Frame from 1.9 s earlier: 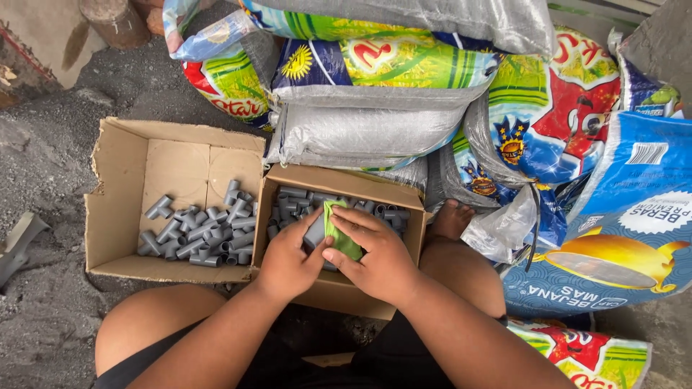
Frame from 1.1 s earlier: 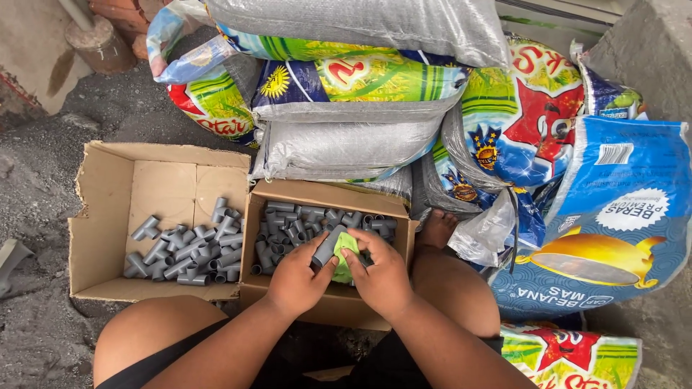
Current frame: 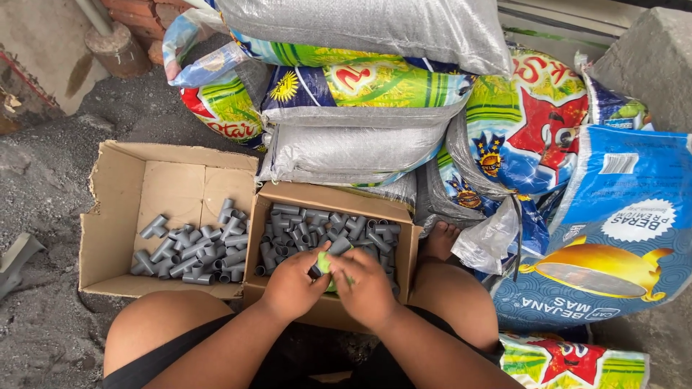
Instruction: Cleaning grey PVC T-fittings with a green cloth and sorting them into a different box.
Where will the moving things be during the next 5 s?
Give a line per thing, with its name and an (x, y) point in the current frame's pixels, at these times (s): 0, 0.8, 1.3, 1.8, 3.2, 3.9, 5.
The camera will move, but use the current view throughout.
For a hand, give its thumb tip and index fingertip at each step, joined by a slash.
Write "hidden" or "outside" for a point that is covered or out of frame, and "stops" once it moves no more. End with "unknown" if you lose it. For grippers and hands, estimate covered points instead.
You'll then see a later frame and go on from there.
green cloth: (324, 266) (328, 256) (313, 248) (305, 245) (321, 282) (322, 282) (338, 266)
grey PVC T-fitting: (333, 253) (321, 247) (310, 249) (311, 239) (299, 267) (307, 261) (319, 297)
left hand: (327, 273)/(328, 243) (330, 249)/(327, 231) (319, 252)/(315, 232) (312, 253)/(307, 233) (305, 276)/(291, 264) (307, 274)/(300, 258) (301, 318)/(329, 277)
right hand: (337, 266)/(329, 254) (334, 242)/(329, 234) (322, 234)/(317, 227) (308, 250)/(304, 229) (316, 276)/(316, 272) (319, 270)/(323, 281) (312, 325)/(316, 308)

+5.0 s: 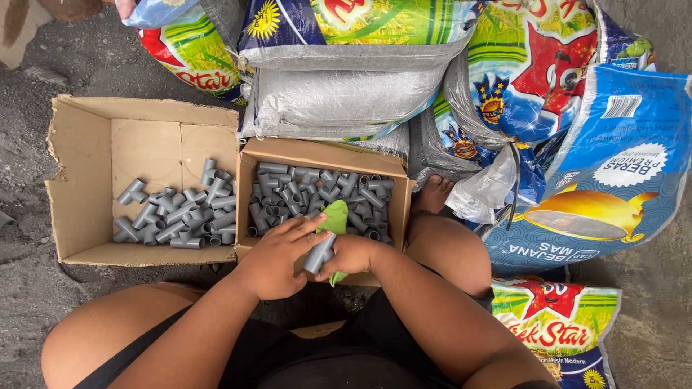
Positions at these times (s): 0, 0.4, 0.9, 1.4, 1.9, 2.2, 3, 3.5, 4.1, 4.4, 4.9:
green cloth: (335, 221) (333, 224) (333, 218) (330, 220) (333, 214) (331, 219) (326, 216) (326, 214) (305, 222) (317, 214) (299, 218)
grey PVC T-fitting: (319, 253) (321, 267) (310, 250) (282, 224) (298, 233) (282, 225) (277, 222) (292, 233) (293, 235) (288, 237) (285, 233)
left hand: (302, 274)/(329, 233) (317, 290)/(325, 244) (317, 241)/(302, 264) (287, 218)/(289, 245) (306, 232)/(296, 250) (285, 225)/(282, 244) (282, 225)/(276, 237) (299, 238)/(290, 226) (299, 237)/(287, 237) (285, 231)/(280, 232) (291, 228)/(276, 233)
right hand: (314, 280)/(315, 263) (320, 286)/(324, 271) (316, 260)/(319, 251) (302, 266)/(301, 239) (310, 259)/(305, 217) (300, 265)/(293, 220) (301, 243)/(289, 215) (302, 244)/(292, 235) (300, 234)/(293, 217) (292, 246)/(285, 218) (293, 246)/(290, 211)

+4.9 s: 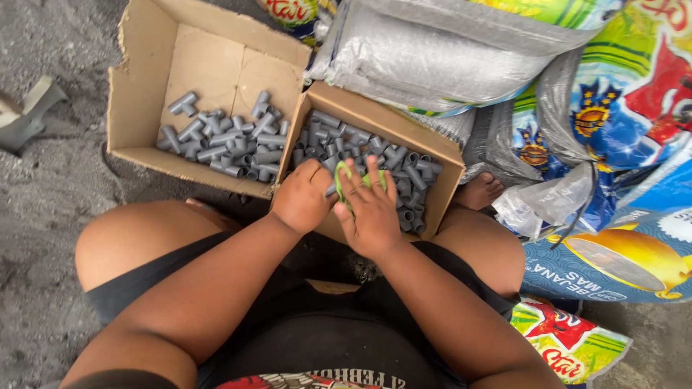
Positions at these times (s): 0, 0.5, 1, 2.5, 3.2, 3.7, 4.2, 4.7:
green cloth: (351, 178) (353, 182) (362, 188) (400, 172) (401, 166) (397, 169) (390, 182) (396, 173)
grey PVC T-fitting: (330, 189) (316, 165) (249, 152) hidden hidden hidden hidden hidden
grey PVC T-fitting: hidden hidden hidden hidden hidden (361, 154) (347, 176) (346, 192)
left hand: (336, 186)/(321, 187) (323, 171)/(303, 166) (261, 157)/(247, 162) (343, 174)/(348, 155) (306, 157)/(307, 143) (368, 149)/(355, 147) (348, 190)/(339, 181) (354, 198)/(354, 189)
right hand: (338, 204)/(344, 169) (356, 193)/(372, 160) (381, 179)/(389, 164) (390, 209)/(386, 210) (386, 204)/(382, 205) (410, 164)/(404, 160) (374, 187)/(367, 183) (369, 188)/(361, 173)

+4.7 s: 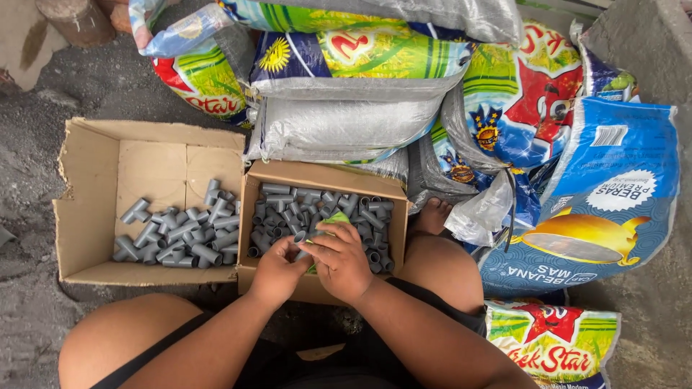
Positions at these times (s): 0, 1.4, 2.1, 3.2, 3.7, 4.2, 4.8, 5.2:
green cloth: (332, 224) (330, 245) (334, 231) (335, 241) (327, 240) stops
grey PVC T-fitting: (302, 251) (331, 236) (312, 235) (308, 237) (301, 236) (301, 236) (306, 241) (308, 239)
left hand: (310, 254)/(310, 245) (329, 258)/(325, 238) (324, 238)/(325, 234) (323, 237)/(322, 240) (316, 236)/(315, 234) (307, 228)/(311, 238) (319, 243)/(314, 239) (320, 241)/(314, 238)
right hand: (311, 244)/(300, 233) (321, 232)/(324, 226) (307, 256)/(320, 222) (319, 242)/(317, 219) (329, 235)/(327, 228) (321, 244)/(315, 230) (328, 240)/(322, 234) (331, 239)/(324, 236)

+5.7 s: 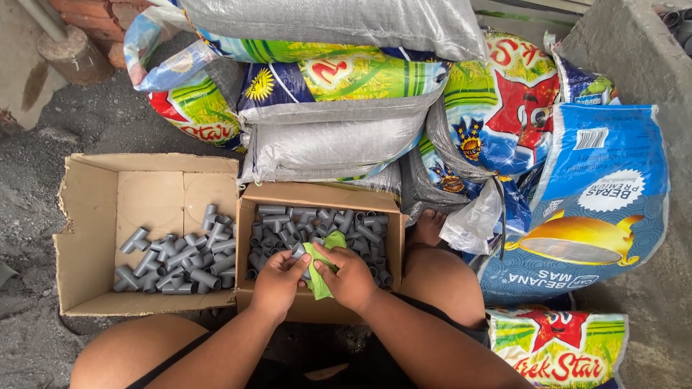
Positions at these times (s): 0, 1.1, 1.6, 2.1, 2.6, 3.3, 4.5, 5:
left hand: (308, 256)/(302, 254) (295, 251)/(288, 244) (298, 252)/(301, 252) (289, 258)/(294, 248) (290, 258)/(296, 253) (284, 257)/(296, 248) (305, 270)/(288, 243) (307, 269)/(295, 244)
right hand: (317, 265)/(314, 243) (309, 269)/(302, 251) (316, 264)/(309, 247) (307, 278)/(300, 256) (307, 285)/(295, 261) (302, 284)/(293, 256) (318, 272)/(309, 243) (313, 282)/(304, 253)

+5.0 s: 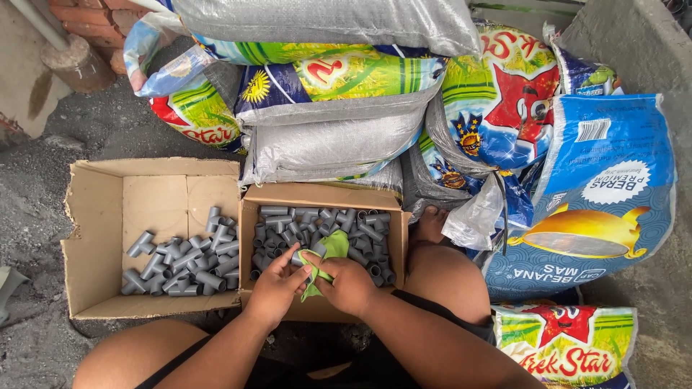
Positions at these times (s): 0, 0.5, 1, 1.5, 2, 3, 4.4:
left hand: (309, 267)/(297, 243) (313, 269)/(297, 242) (312, 275)/(300, 248) (312, 275)/(298, 244) (316, 277)/(301, 251) (296, 273)/(292, 248) (304, 270)/(291, 250)
right hand: (316, 280)/(306, 251) (315, 278)/(308, 247) (313, 289)/(304, 250) (316, 285)/(305, 252) (319, 286)/(307, 254) (311, 277)/(307, 256) (313, 262)/(311, 255)

